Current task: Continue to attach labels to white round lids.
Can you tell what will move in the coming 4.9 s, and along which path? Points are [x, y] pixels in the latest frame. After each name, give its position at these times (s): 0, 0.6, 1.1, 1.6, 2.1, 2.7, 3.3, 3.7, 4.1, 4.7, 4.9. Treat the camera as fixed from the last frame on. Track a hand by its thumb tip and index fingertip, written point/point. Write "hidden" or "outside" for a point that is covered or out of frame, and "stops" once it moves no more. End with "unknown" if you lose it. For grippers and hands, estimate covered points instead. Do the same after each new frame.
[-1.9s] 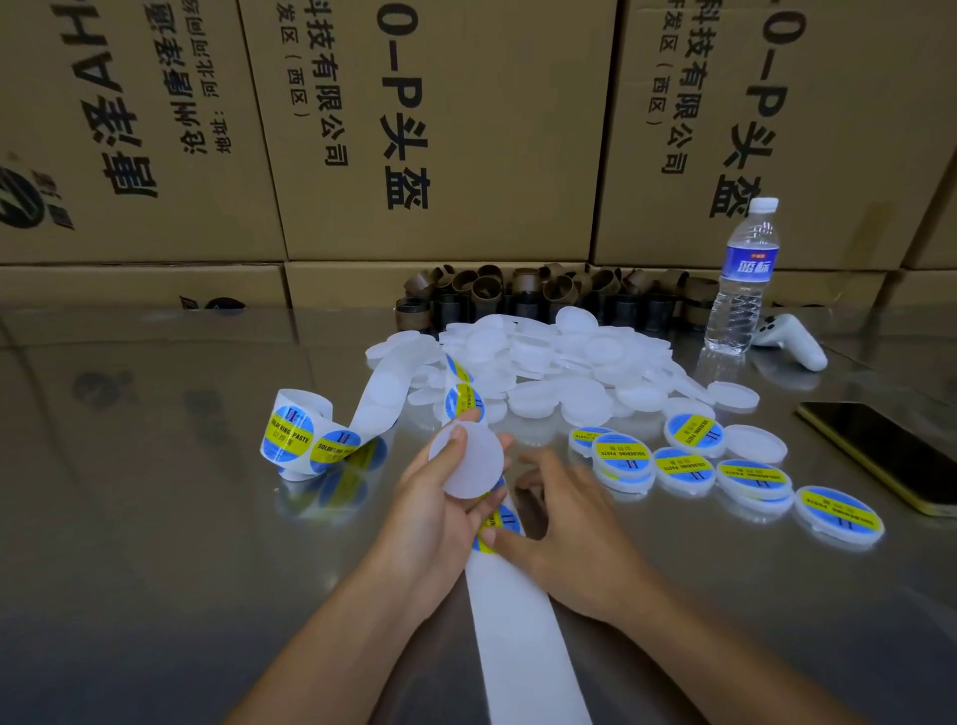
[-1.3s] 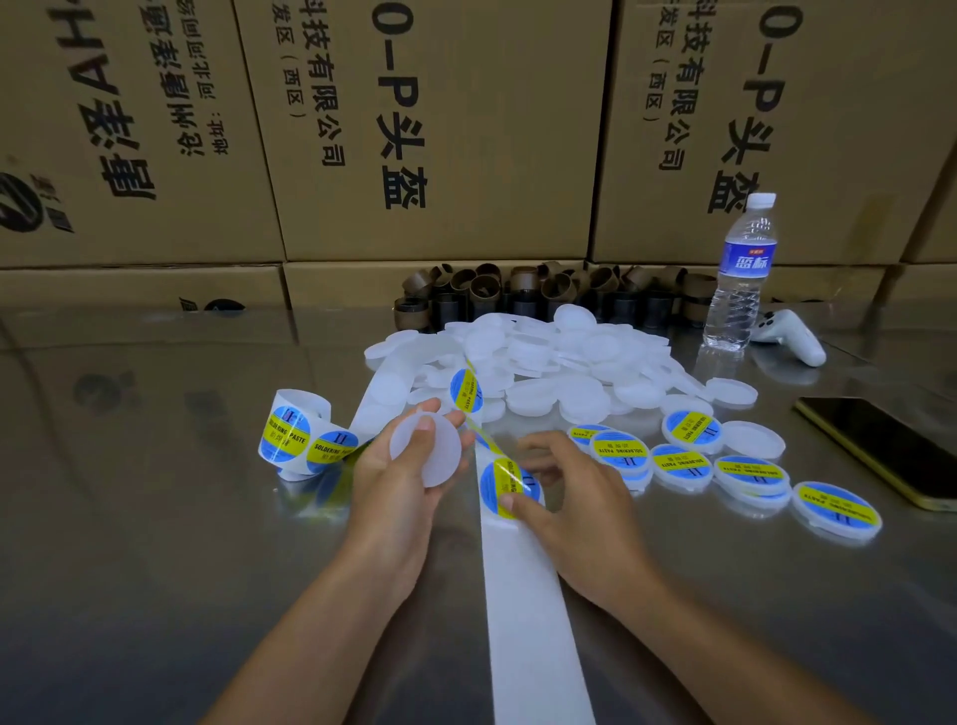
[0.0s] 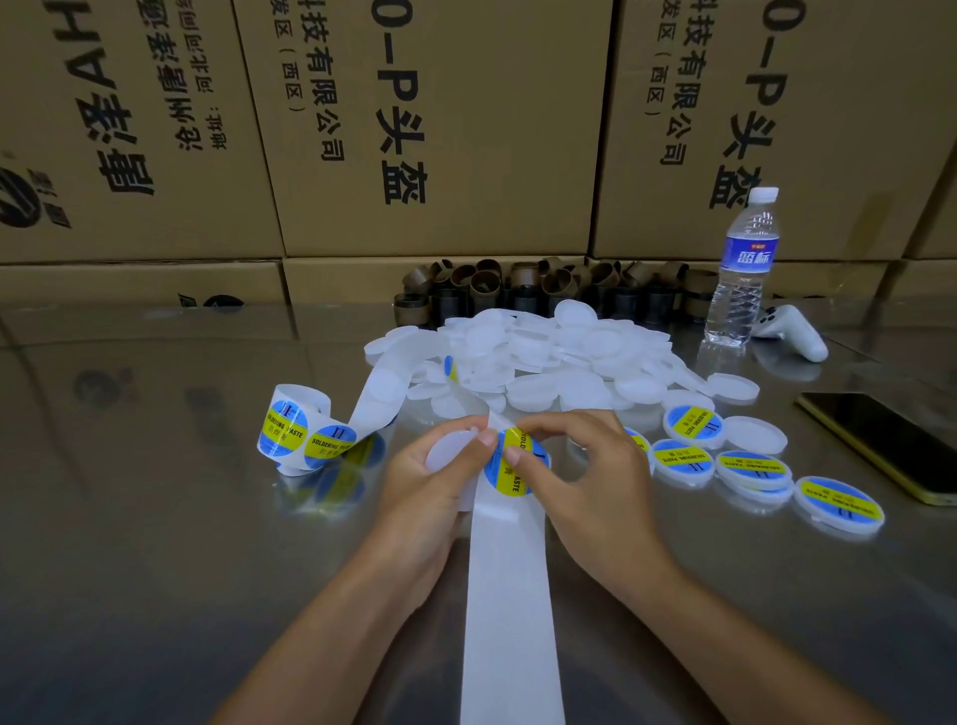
white round plastic lid: [455, 463] [453, 467] [451, 476] [437, 460] [402, 440] [467, 463] [484, 460] [486, 460] [488, 461] [497, 464] [496, 458]
roll strip of blue and yellow labels: [508, 466] [509, 467] [501, 471] [489, 466] [455, 475] [438, 566] stops
round blue and yellow label: [516, 462] [515, 464] [505, 477] [502, 400] [498, 420] [492, 443] [483, 456] [486, 459] [488, 461] [497, 465] [496, 459]
round blue and yellow label: hidden [511, 405] [502, 417] [488, 441] [455, 479] [452, 528] [450, 582] stops
left hand: [499, 437]/[502, 423] [493, 434]/[503, 429] [486, 445]/[511, 435] [476, 439]/[467, 426] [416, 408]/[421, 396] [423, 404]/[493, 412] [442, 398]/[508, 414] [452, 398]/[512, 408] [508, 443]/[516, 411] [497, 425]/[528, 413] [488, 418]/[523, 401]
right hand: [505, 442]/[508, 421] [505, 449]/[518, 431] [513, 472]/[512, 471] [519, 452]/[496, 404] [491, 452]/[507, 385] [523, 443]/[506, 440] [497, 456]/[513, 455] [501, 455]/[519, 458] [504, 455]/[519, 458] [514, 437]/[546, 454] [507, 430]/[506, 453]

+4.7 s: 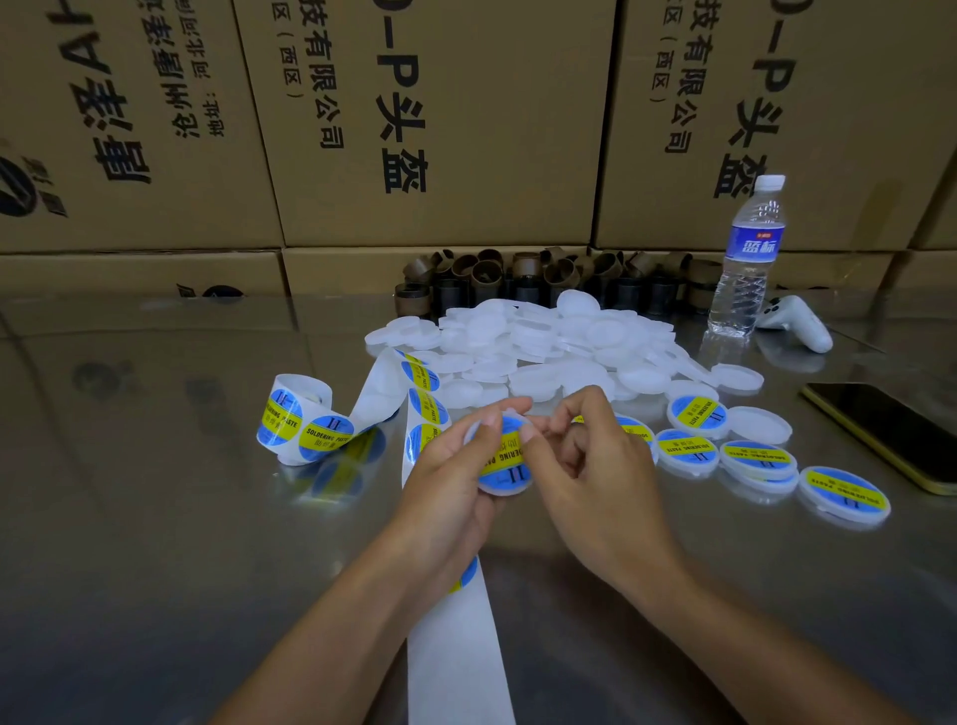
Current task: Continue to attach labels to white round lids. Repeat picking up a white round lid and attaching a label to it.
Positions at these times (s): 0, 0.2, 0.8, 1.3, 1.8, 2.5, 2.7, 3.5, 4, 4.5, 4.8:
white round plastic lid: [501, 453] [500, 447] [513, 432] [522, 430] [510, 424] [661, 430] [656, 439] hidden hidden [658, 440] [658, 440]
white round plastic lid: [588, 383] [588, 383] [588, 383] [588, 383] [588, 383] [588, 383] [588, 383] [579, 380] [589, 380] [475, 429] [440, 429]
round blue and yellow label: [501, 453] [500, 447] [513, 432] [522, 429] [510, 424] [661, 428] [656, 437] hidden hidden [658, 438] [658, 438]
left hand: [501, 413]/[532, 402] [492, 406]/[527, 389] [505, 419]/[519, 423] [525, 448]/[521, 426] [487, 411]/[508, 418] [483, 424]/[502, 417] [485, 426]/[504, 417] [489, 429]/[509, 419] [482, 423]/[505, 415] [474, 393]/[511, 380] [442, 388]/[471, 379]
right hand: [518, 425]/[550, 442] [512, 418]/[510, 442] [509, 433]/[517, 419] [544, 409]/[544, 419] [513, 437]/[526, 406] [695, 434]/[689, 454] [695, 431]/[679, 422] [569, 380]/[581, 362] [556, 365]/[550, 356] [486, 471]/[484, 436] [483, 478]/[500, 464]

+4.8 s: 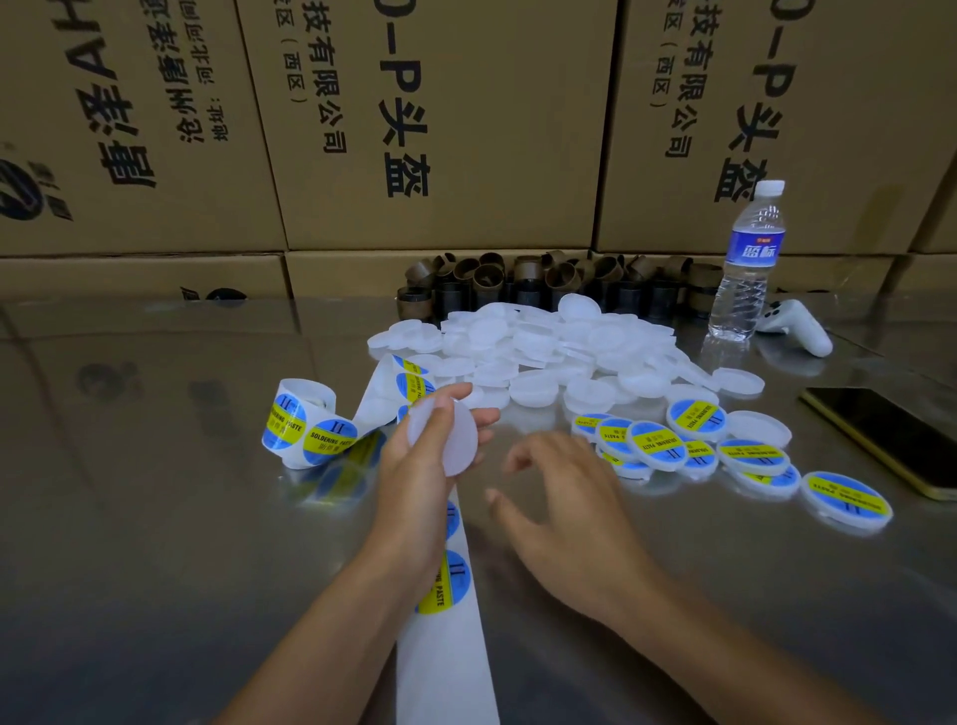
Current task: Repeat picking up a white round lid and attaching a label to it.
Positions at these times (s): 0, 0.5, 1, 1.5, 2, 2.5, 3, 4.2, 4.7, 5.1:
white round plastic lid: [443, 435] [438, 429] [429, 426] [448, 444] [446, 456] [449, 458] [437, 445] [416, 428] [478, 456] [483, 458]
roll strip of blue and yellow labels: [438, 553] [459, 532] [482, 507] [511, 461] [503, 464] [504, 465] [496, 467] [477, 486] [456, 539] [456, 539]
round blue and yellow label: [443, 582] [456, 561] [484, 539] [509, 479] [500, 481] [502, 483] [499, 491] hidden [552, 365] [504, 436]
round blue and yellow label: [447, 519] [459, 508] [474, 478] [509, 407] [504, 415] [504, 421] [493, 429] [480, 485] [470, 537] [470, 537]
left hand: [445, 393]/[473, 384] [446, 384]/[473, 377] [437, 384]/[457, 374] [495, 420]/[495, 406] [485, 418]/[500, 416] [492, 426]/[504, 428] [483, 435]/[472, 423] [442, 382]/[441, 388] [454, 390]/[511, 421] [450, 391]/[528, 408]
right hand: [484, 482]/[501, 468] [445, 529]/[455, 486] [487, 493]/[476, 450] [519, 437]/[526, 429] [500, 447]/[511, 422] [505, 448]/[513, 443] [504, 464]/[506, 461] [502, 458]/[509, 376] [555, 389]/[549, 365] [537, 427]/[521, 425]

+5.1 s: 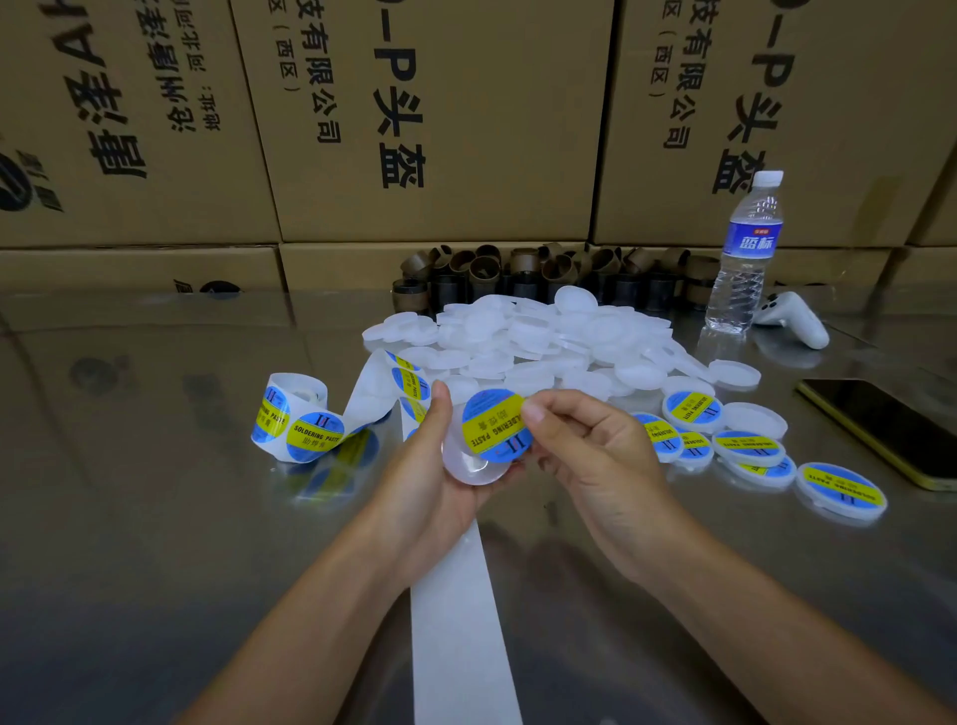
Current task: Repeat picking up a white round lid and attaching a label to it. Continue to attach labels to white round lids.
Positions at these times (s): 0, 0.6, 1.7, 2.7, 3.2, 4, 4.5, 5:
white round plastic lid: [476, 447] [483, 446] [489, 450] [526, 436] [512, 425] [579, 396] [590, 440] [589, 436]
round blue and yellow label: [496, 425] [483, 444] [489, 450] [526, 436] [513, 423] [579, 394] [590, 438] [589, 434]
left hand: [444, 381]/[523, 398] [447, 384]/[513, 397] [507, 424]/[527, 404] [514, 425]/[524, 422] [521, 439]/[510, 411] [474, 410]/[474, 389] [473, 413]/[485, 401] [464, 419]/[477, 405]
right hand: [531, 416]/[515, 415] [496, 435]/[510, 433] [504, 436]/[514, 439] [537, 398]/[526, 427] [520, 414]/[525, 401] [589, 399]/[593, 369] [614, 420]/[610, 403] [495, 392]/[484, 370]

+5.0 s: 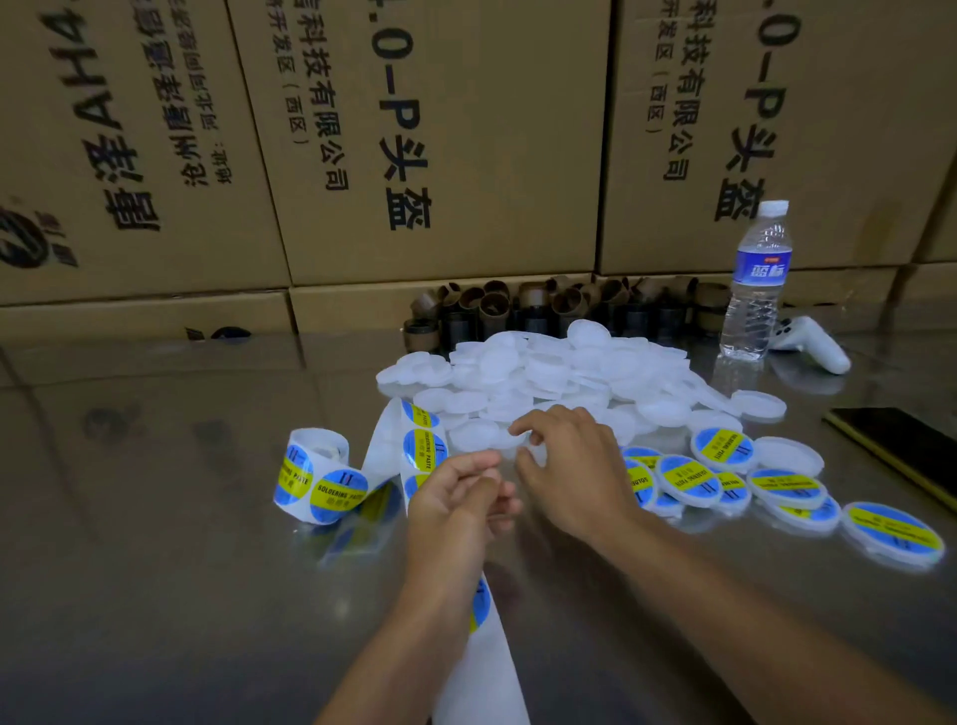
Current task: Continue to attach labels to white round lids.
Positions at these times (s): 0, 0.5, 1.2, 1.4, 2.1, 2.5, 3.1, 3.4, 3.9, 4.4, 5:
white round plastic lid: [501, 435] [500, 435] [502, 460] [493, 474] [440, 461] [444, 466] [444, 465] [443, 466] [423, 465] [478, 520] [467, 520]
roll strip of blue and yellow labels: [458, 583] [458, 583] [458, 583] [458, 583] [455, 583] [481, 561] [466, 570] [479, 561] [526, 507] [535, 500] [510, 486]
round blue and yellow label: [476, 604] [476, 604] [476, 604] [476, 604] [461, 637] [485, 599] [478, 681] [501, 657] [526, 580] [537, 551] [513, 499]
left hand: [492, 471]/[506, 456] [495, 469]/[509, 455] [448, 430]/[491, 438] [473, 429]/[498, 429] [443, 428]/[447, 412] [449, 433]/[456, 419] [448, 430]/[453, 417] [448, 430]/[453, 415] [427, 430]/[430, 414] [528, 476]/[528, 497] [480, 451]/[514, 456]
right hand: [519, 438]/[506, 415] [490, 430]/[478, 429] [534, 452]/[522, 452] [523, 462]/[514, 462] [434, 606]/[445, 519] [456, 579]/[463, 508] [453, 571]/[471, 486] [464, 565]/[468, 481] [536, 464]/[573, 399] [546, 451]/[555, 420] [500, 504]/[511, 458]

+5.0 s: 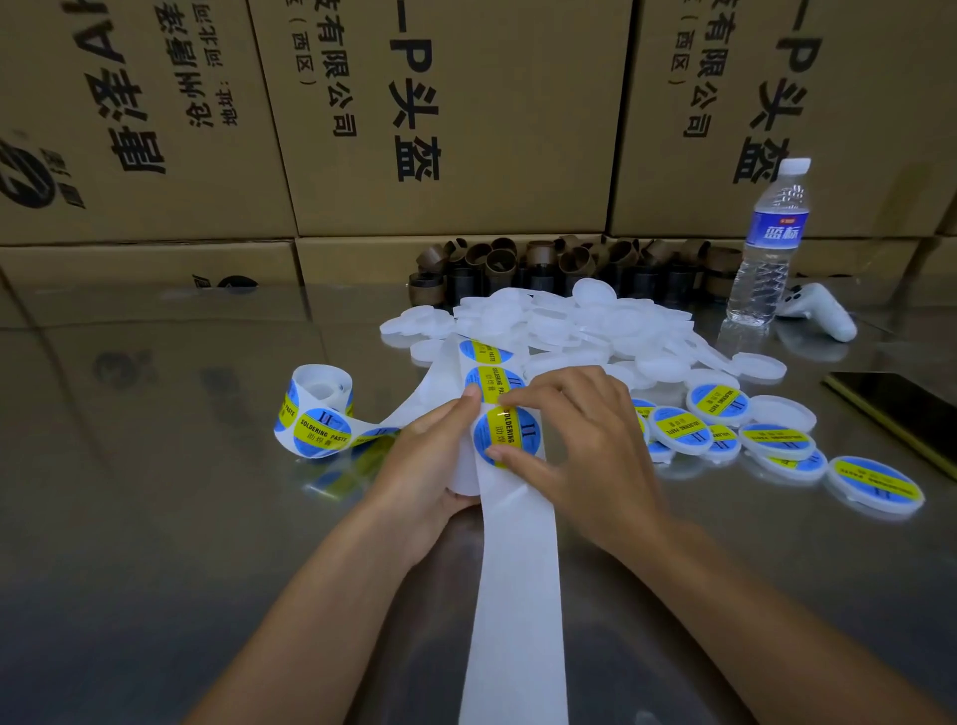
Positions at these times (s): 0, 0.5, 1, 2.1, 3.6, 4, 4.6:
white round plastic lid: [462, 456] [455, 438] [435, 426] [447, 418] [483, 446] stops
roll strip of blue and yellow labels: [505, 426] [509, 428] [492, 426] [486, 456] [484, 496] stops
round blue and yellow label: [507, 433] [513, 435] [501, 453] [528, 348] [483, 443] stops
left hand: [477, 391]/[511, 399] [482, 381]/[484, 397] [471, 390]/[466, 401] [439, 360]/[464, 375] [429, 384]/[502, 409] [475, 398]/[508, 408] [495, 427]/[512, 406]
right hand: [494, 440]/[507, 398] [503, 437]/[504, 408] [520, 425]/[515, 437] [485, 430]/[504, 347] [491, 438]/[505, 431] [493, 439]/[507, 432] [496, 436]/[511, 436]

